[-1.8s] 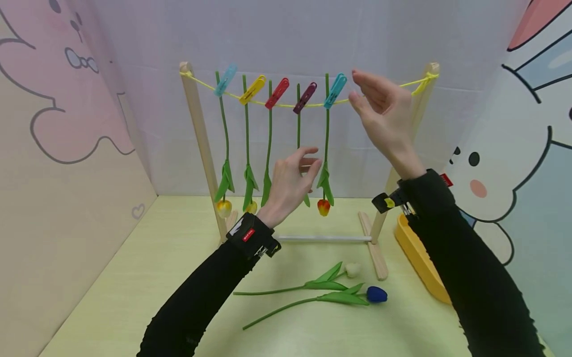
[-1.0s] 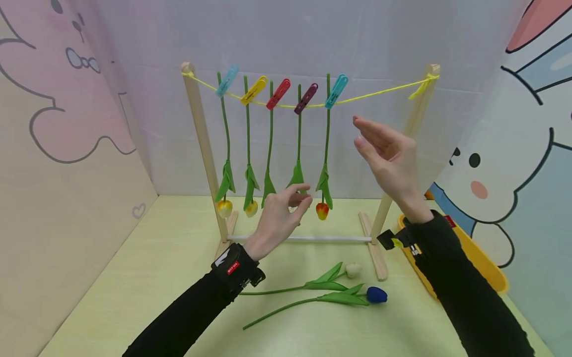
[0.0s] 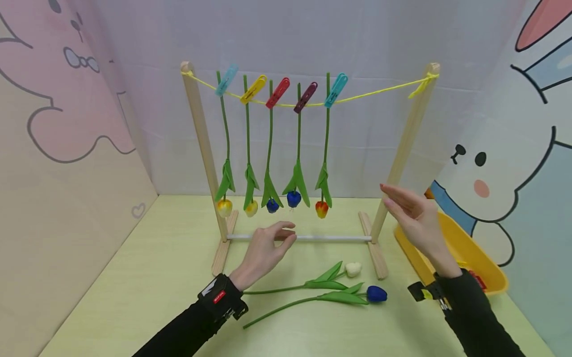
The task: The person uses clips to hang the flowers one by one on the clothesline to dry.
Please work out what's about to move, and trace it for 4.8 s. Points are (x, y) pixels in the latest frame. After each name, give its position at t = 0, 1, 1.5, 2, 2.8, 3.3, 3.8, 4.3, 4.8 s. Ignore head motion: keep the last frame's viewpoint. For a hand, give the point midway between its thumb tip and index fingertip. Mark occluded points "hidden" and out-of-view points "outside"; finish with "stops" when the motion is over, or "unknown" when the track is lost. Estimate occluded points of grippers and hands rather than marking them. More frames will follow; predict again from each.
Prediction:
yellow clothespin: (463, 267) (463, 267) (463, 267) (452, 262) (449, 266) (447, 268) (447, 269) (447, 252) (447, 237)
left hand: (295, 233) (292, 245) (292, 248) (291, 251) (290, 254) (290, 255) (288, 255) (287, 257) (287, 261)
right hand: (386, 195) (443, 231) (448, 258) (444, 272) (451, 273) (447, 268) (446, 270) (445, 255) (444, 231)

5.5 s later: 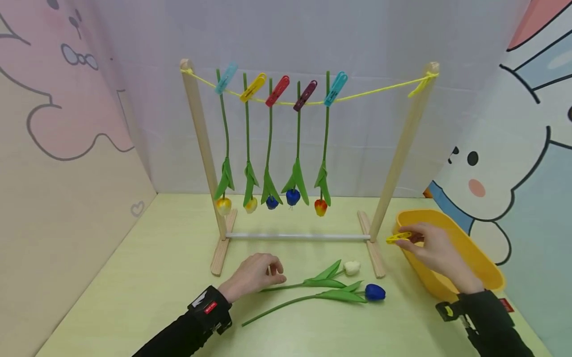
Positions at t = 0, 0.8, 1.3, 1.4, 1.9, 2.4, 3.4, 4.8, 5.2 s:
white artificial tulip: (302, 285) (302, 285) (302, 284) (302, 284) (303, 281) (304, 269) (307, 251) (333, 207) (343, 196)
yellow clothespin: (399, 237) (363, 238) (342, 233) (342, 231) (341, 230) (345, 230) (351, 225) (374, 215) (378, 203)
left hand: (283, 278) (280, 290) (281, 287) (280, 288) (280, 284) (277, 270) (290, 245) (329, 194) (343, 186)
right hand: (396, 240) (360, 229) (345, 226) (344, 226) (346, 228) (349, 228) (355, 225) (383, 207) (381, 195)

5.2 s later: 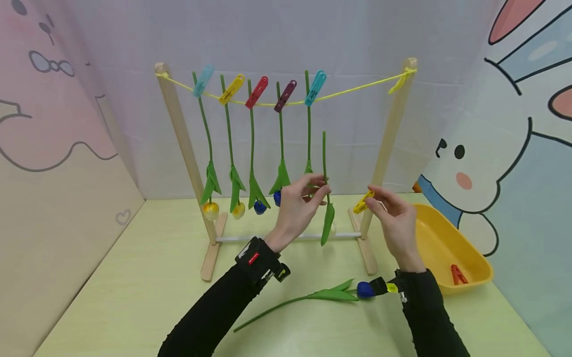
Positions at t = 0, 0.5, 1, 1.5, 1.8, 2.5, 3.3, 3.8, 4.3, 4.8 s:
white artificial tulip: (328, 196) (331, 178) (333, 162) (335, 156) (337, 153) (338, 152) (333, 155) stops
yellow clothespin: (365, 201) (365, 169) (365, 116) (359, 82) (359, 78) (356, 76) (349, 87) (349, 85) (344, 88) (339, 92)
left hand: (328, 185) (331, 167) (334, 150) (335, 142) (338, 140) (339, 139) (334, 140) stops
right hand: (367, 193) (369, 160) (370, 107) (365, 72) (363, 68) (361, 66) (353, 73) (353, 73) (347, 75) (342, 76)

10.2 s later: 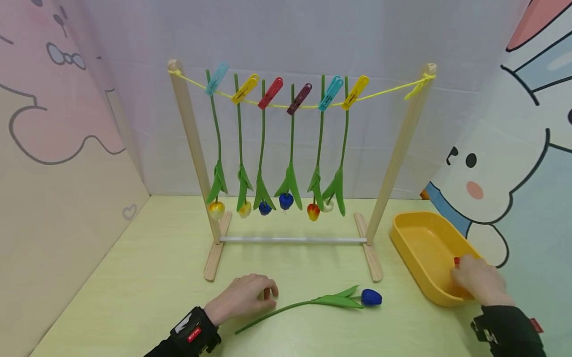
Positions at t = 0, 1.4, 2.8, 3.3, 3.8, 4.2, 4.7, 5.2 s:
blue artificial tulip: (309, 302) (309, 302) (309, 295) (308, 292) (309, 288) (312, 281) (314, 261) (311, 249)
red clothespin: (458, 262) (441, 250) (412, 251) (422, 248) (414, 247) (415, 241) (416, 238) (417, 230)
left hand: (276, 303) (272, 317) (270, 302) (269, 297) (265, 288) (271, 275) (275, 249) (284, 236)
right hand: (459, 276) (434, 246) (408, 236) (414, 231) (414, 233) (415, 230) (418, 227) (420, 220)

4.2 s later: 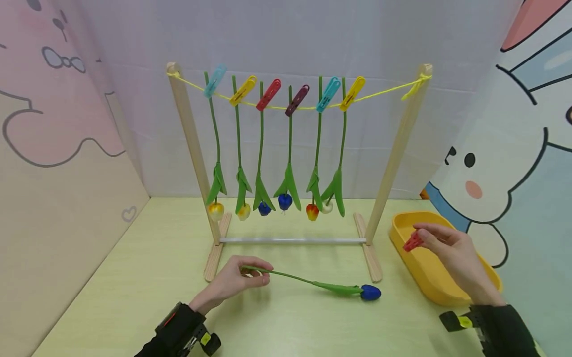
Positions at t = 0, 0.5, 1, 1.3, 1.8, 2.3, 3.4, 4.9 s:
blue artificial tulip: (311, 282) (313, 262) (310, 249) (311, 237) (315, 225) (333, 209) (368, 167) (369, 155)
red clothespin: (414, 241) (414, 237) (415, 229) (418, 225) (421, 208) (428, 166) (403, 80) (394, 83)
left hand: (270, 275) (274, 250) (283, 237) (293, 225) (306, 214) (329, 199) (375, 142) (380, 121)
right hand: (414, 229) (416, 227) (418, 220) (421, 216) (425, 198) (430, 149) (401, 64) (392, 64)

